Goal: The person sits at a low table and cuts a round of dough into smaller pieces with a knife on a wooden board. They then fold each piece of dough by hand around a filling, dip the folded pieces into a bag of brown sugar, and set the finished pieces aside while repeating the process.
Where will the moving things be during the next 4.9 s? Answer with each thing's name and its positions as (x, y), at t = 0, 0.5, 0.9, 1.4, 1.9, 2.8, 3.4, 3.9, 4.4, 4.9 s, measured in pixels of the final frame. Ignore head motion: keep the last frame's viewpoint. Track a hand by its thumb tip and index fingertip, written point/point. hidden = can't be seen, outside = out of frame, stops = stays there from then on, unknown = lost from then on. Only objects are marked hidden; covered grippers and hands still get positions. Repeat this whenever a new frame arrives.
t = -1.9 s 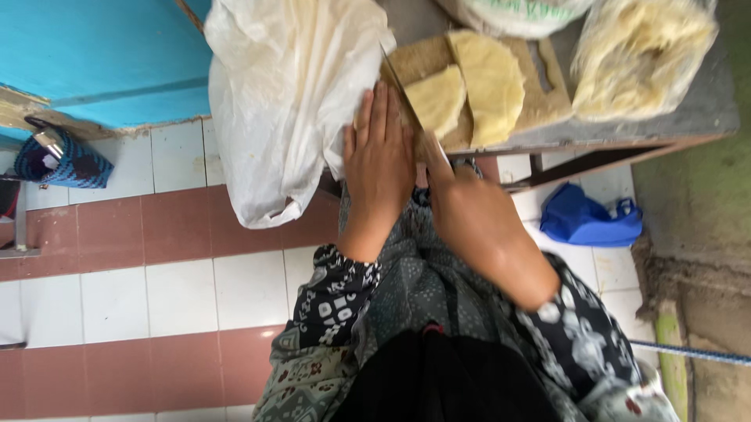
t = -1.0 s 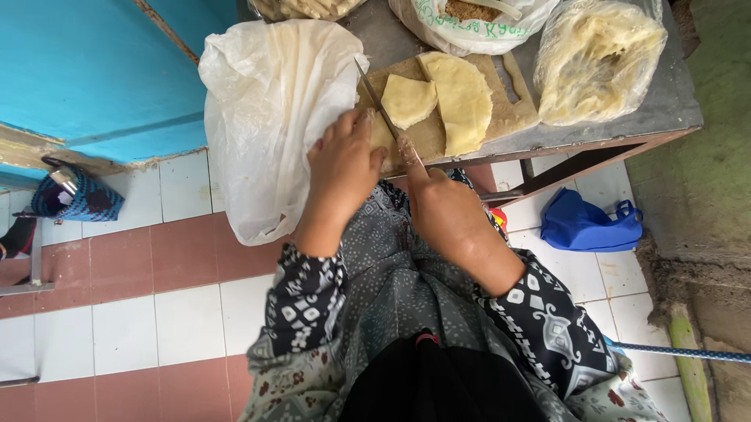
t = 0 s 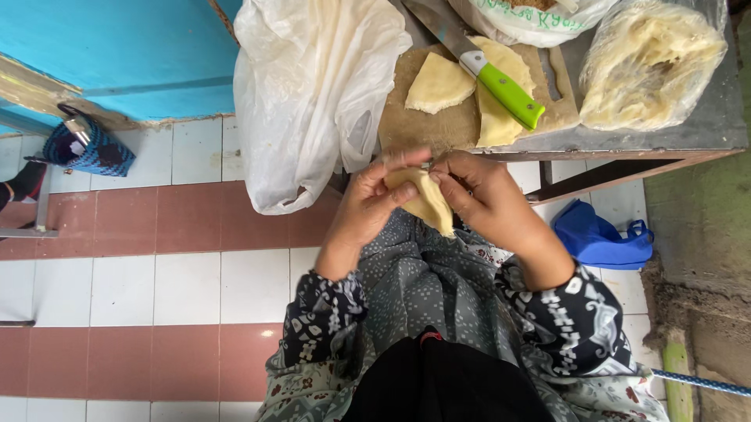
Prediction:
knife with green handle: (472, 61) (472, 61) (472, 61) (472, 61) (472, 61) (472, 61) (472, 61) (472, 61) (465, 67) (602, 107)
wedge of dough sheets: (425, 197) (421, 227) (397, 215) (408, 238) (354, 187) (364, 79) (364, 79) (364, 79) (364, 79) hidden
wedge of dough sheets: (439, 84) (439, 84) (439, 84) (439, 84) (429, 78) (429, 111) (414, 201) (435, 209) (359, 54) (359, 63)
left hand: (416, 188)/(421, 153) (397, 181)/(411, 186) (389, 246)/(385, 183) (409, 191)/(422, 185) (352, 130)/(373, 129) (401, 120)/(414, 121) (415, 174)/(438, 164) (422, 206)/(438, 174) (355, 70)/outside (468, 88)/(448, 53)
right hand: (437, 183)/(434, 183) (431, 209)/(433, 216) (386, 235)/(378, 182) (400, 245)/(390, 184) (440, 112)/(436, 98) (448, 150)/(445, 122) (424, 214)/(424, 180) (452, 200)/(447, 179) (489, 120)/(486, 70) (649, 192)/(624, 143)

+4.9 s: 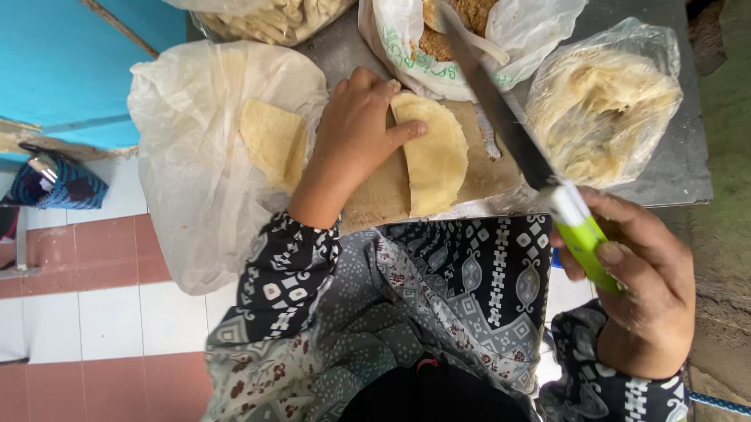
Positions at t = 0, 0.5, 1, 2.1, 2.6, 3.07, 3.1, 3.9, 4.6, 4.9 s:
knife with green handle: (542, 176) (541, 234) (538, 222) (397, 196) (398, 195) (393, 192) (388, 182) (726, 95) (657, 59) (657, 59)
half-round of dough sheets: (433, 152) (443, 152) (402, 150) (402, 150) (402, 150) (402, 150) (402, 150) (402, 150) (402, 150) (407, 137)
wedge of dough sheets: hidden hidden hidden hidden hidden hidden hidden (363, 173) (275, 119) (263, 127)
left hand: (418, 127)/(394, 88) (420, 121)/(418, 83) (312, 166)/(312, 154) (330, 163)/(326, 158) (390, 160)/(373, 124) (389, 165)/(368, 125) (388, 164)/(367, 125) (365, 174)/(356, 141) (291, 135)/(272, 83) (374, 180)/(375, 160)
right hand: (606, 254)/(579, 196) (567, 305)/(548, 263) (574, 307)/(550, 264) (437, 266)/(435, 201) (433, 271)/(435, 205) (421, 252)/(419, 189) (416, 245)/(415, 182) (698, 156)/(747, 110) (477, 207)/(464, 189) (434, 164)/(433, 145)

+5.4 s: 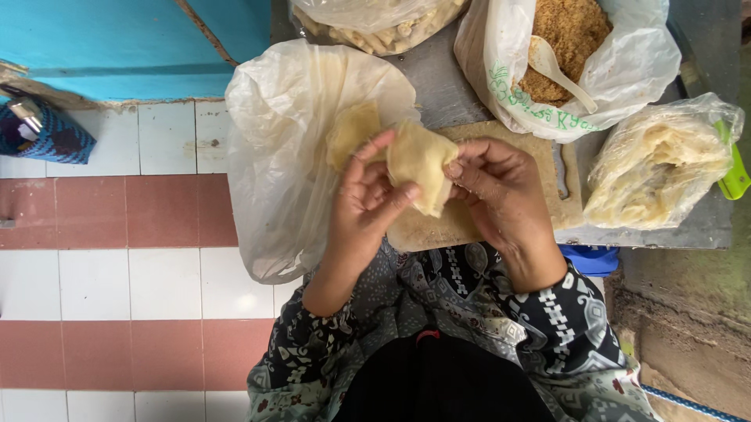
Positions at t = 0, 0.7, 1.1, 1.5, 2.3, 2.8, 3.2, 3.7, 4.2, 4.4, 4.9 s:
half-round of dough sheets: (420, 166) (365, 138) (355, 132) stops
quarter-round dough sheet: hidden (479, 165) (476, 166) (465, 175) (488, 208) (523, 172) (529, 173) stops
thin pale speckled dough wrapper: hidden hidden hidden hidden (452, 205) (469, 154) (465, 192) (465, 192) (461, 202) (453, 201) (457, 208)
left hand: (413, 190)/(392, 134) (349, 120)/(333, 88) (433, 203)/(437, 192) (464, 215)/(462, 186) (425, 204)/(429, 199) (440, 181)/(462, 152) (424, 194)/(424, 163) (434, 191)/(428, 177) (434, 197)/(425, 183) (428, 197)/(416, 180) (431, 206)/(422, 200)
right hand: (460, 166)/(454, 156) (481, 198)/(478, 177) (483, 174)/(491, 147) (481, 186)/(485, 179) (499, 202)/(503, 192) (523, 198)/(520, 170) (640, 203)/(637, 177) (650, 185)/(626, 177) (513, 207)/(489, 179) (478, 220)/(475, 189) (476, 235)/(486, 209)

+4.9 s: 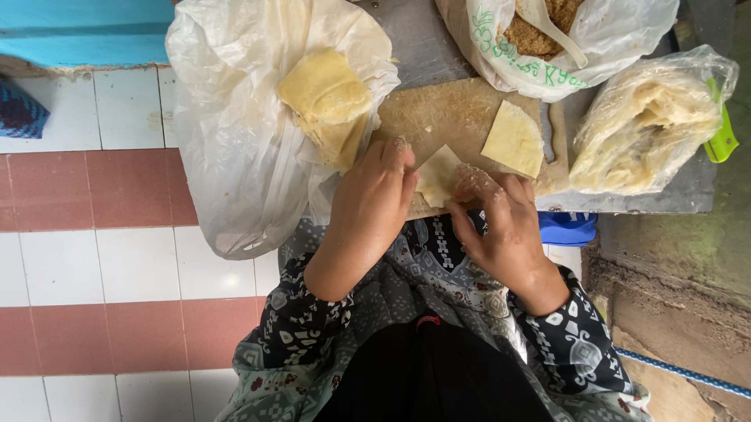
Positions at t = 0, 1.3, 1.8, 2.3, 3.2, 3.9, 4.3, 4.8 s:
knife with green handle: (709, 82) (709, 82) (693, 97) (609, 148) (452, 245) (453, 246) (455, 242) (579, 247)
thin pale speckled dough wrapper: (438, 176) (448, 225) (421, 200) (433, 212) (443, 215) (440, 214) (441, 217) (411, 236)
left hand: (412, 176)/(402, 169) (439, 209)/(447, 206) (412, 201)/(414, 194) (417, 213)/(428, 211) (408, 229)/(423, 226) (411, 241)/(427, 231) (409, 241)/(423, 233) (405, 214)/(408, 212)
right hand: (459, 205)/(469, 177) (466, 209)/(518, 144) (682, 129)/outside unknown

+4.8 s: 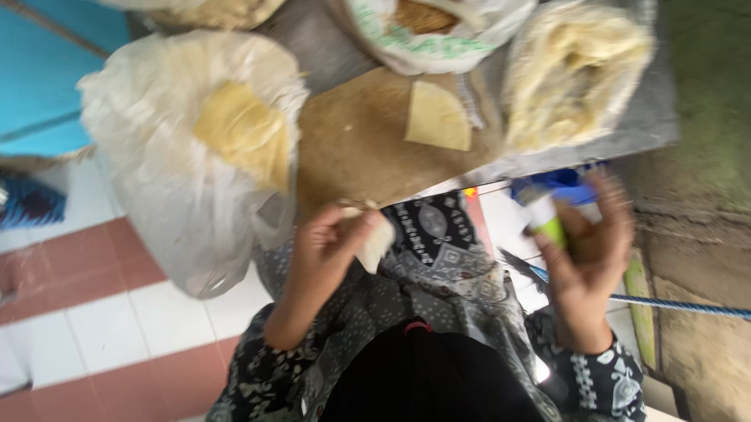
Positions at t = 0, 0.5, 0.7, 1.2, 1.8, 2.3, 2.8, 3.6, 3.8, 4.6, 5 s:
knife with green handle: (540, 209) (648, 73) (636, 59) stops
white plastic spoon: (439, 3) (439, 3) (439, 3) (439, 3) (439, 3) (439, 3) (439, 3) (439, 3) (439, 3) outside outside
thin pale speckled dough wrapper: (373, 237) (375, 121) (376, 126) (380, 119) (390, 119) (391, 123) (384, 127) (380, 141) (383, 147) stops
left hand: (372, 216)/(377, 212) (389, 164)/(389, 136) (364, 181)/(370, 138) (377, 177)/(379, 134) (389, 173)/(398, 127) (367, 122)/(350, 106) (375, 117)/(366, 106) (367, 143)/(345, 120) (377, 161)/(367, 148) (358, 158)/(343, 156) (362, 157)/(350, 156)
right hand: (542, 231)/(599, 180) (654, 116)/(722, 61) (643, 117)/(669, 91) (391, 162)/(384, 107) (446, 204)/(462, 163) (522, 207)/(548, 165) (387, 121)/(388, 23) (415, 148)/(386, 113) (415, 139)/(383, 103) (495, 18)/(493, 5) outside

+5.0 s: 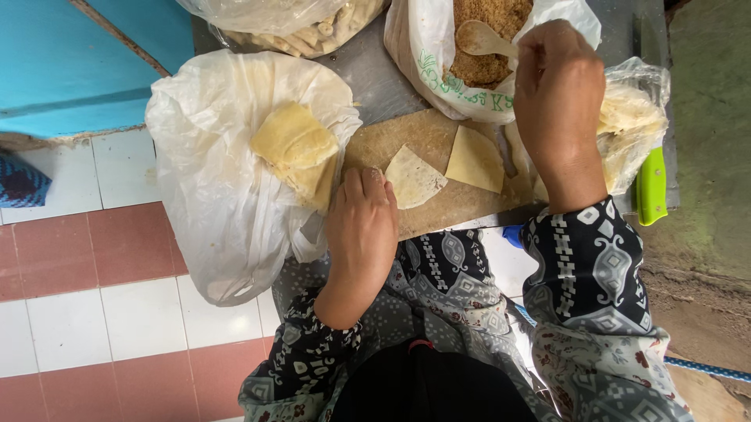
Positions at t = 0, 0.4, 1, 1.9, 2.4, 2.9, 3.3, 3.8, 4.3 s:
white plastic spoon: (488, 41) (480, 40) (491, 46) (501, 57) (513, 86) (436, 182) (439, 185) (508, 70) (508, 70)
thin pale speckled dough wrapper: (413, 178) (414, 178) (414, 177) (417, 175) (419, 174) (423, 171) (429, 166) (425, 171) (422, 172)
left hand: (387, 184)/(376, 181) (391, 189)/(389, 168) (391, 189)/(381, 162) (394, 188)/(381, 160) (395, 187)/(378, 152) (397, 187)/(382, 152) (405, 184)/(389, 151) (412, 196)/(410, 183) (411, 208)/(412, 187)
right hand: (539, 53)/(533, 57) (525, 39)/(516, 42) (541, 43)/(532, 47) (557, 53)/(549, 55) (572, 92)/(566, 93) (485, 199)/(484, 196) (475, 224)/(470, 220) (541, 108)/(528, 51) (448, 187)/(450, 178)

